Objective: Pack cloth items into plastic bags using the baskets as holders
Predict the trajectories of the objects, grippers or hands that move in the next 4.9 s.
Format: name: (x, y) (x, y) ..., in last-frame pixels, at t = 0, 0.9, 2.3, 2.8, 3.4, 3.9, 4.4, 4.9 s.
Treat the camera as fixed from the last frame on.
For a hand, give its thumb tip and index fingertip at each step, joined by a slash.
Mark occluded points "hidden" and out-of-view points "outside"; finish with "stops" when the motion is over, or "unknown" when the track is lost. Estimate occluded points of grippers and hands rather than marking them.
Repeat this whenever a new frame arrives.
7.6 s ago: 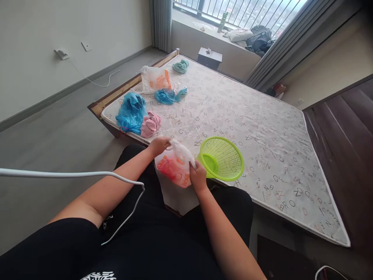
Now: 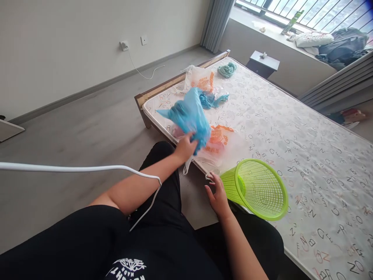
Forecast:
blue plastic bag with red drawstring: (190, 118) (208, 184) (204, 189) (205, 190) (205, 195) (201, 197) (207, 194) (210, 197)
left hand: (197, 139)/(196, 135) (206, 172)/(207, 168) (213, 183)/(212, 178) (213, 185)/(215, 180) (210, 180)/(208, 179) (212, 167)/(207, 166) (197, 151)/(195, 148) (212, 189)/(214, 185)
right hand: (207, 186)/(211, 173) (223, 181)/(219, 182) (218, 184)/(215, 182) (219, 187)/(219, 185) (212, 186)/(211, 182) (214, 186)/(211, 181) (215, 186)/(215, 185) (219, 185)/(219, 179)

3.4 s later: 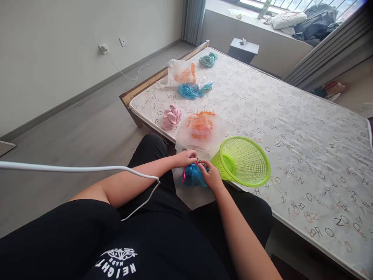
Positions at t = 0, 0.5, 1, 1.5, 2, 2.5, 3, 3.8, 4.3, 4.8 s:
blue plastic bag with red drawstring: (194, 175) (191, 178) (196, 174) (198, 175) (190, 168) (187, 167) (186, 167) (193, 182) (196, 193) (198, 191)
left hand: (197, 161)/(196, 161) (197, 148)/(193, 149) (182, 136)/(180, 134) (199, 168)/(201, 165) (185, 141)/(185, 140) (175, 127)/(176, 131) (184, 132)/(187, 141) (196, 163)/(195, 160) (183, 183)/(192, 176) (194, 151)/(196, 148)
right hand: (199, 166)/(199, 164) (202, 166)/(200, 163) (203, 165)/(203, 165) (205, 163)/(206, 159) (209, 162)/(209, 160) (205, 169)/(205, 171) (203, 165)/(201, 166) (207, 168)/(202, 168) (234, 218)/(226, 222) (251, 234)/(246, 237)

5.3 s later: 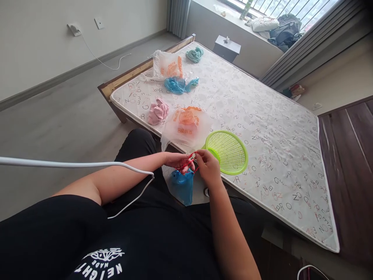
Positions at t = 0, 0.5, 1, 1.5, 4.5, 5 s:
blue plastic bag with red drawstring: (182, 184) (178, 175) (172, 174) (182, 171) (195, 174) (190, 176)
left hand: (194, 157)/(193, 170) (193, 159)/(195, 169) (190, 158)/(189, 164) (190, 154)/(187, 155) (190, 148)/(186, 143) (181, 142)/(181, 145)
right hand: (196, 155)/(195, 154) (200, 163)/(201, 167) (199, 161)/(197, 162) (200, 160)/(201, 159) unknown

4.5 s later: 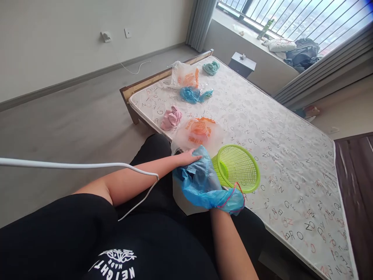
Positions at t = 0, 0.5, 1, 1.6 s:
blue plastic bag with red drawstring: (205, 185) (199, 186) (192, 180) (181, 168)
left hand: (202, 158)/(197, 152) (193, 151)/(193, 153) unknown

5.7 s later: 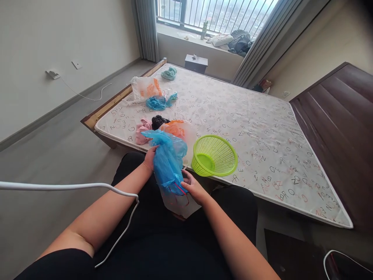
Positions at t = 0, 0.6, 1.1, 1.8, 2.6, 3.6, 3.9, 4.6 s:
blue plastic bag with red drawstring: (168, 159) (178, 167) (179, 173) (178, 180) stops
right hand: (182, 181)/(181, 170) (189, 170)/(188, 167) (186, 171)/(188, 162) (193, 170)/(191, 170) (173, 183)/(171, 178) (187, 169)/(189, 169) (189, 172)/(190, 172) (192, 180)/(197, 162)

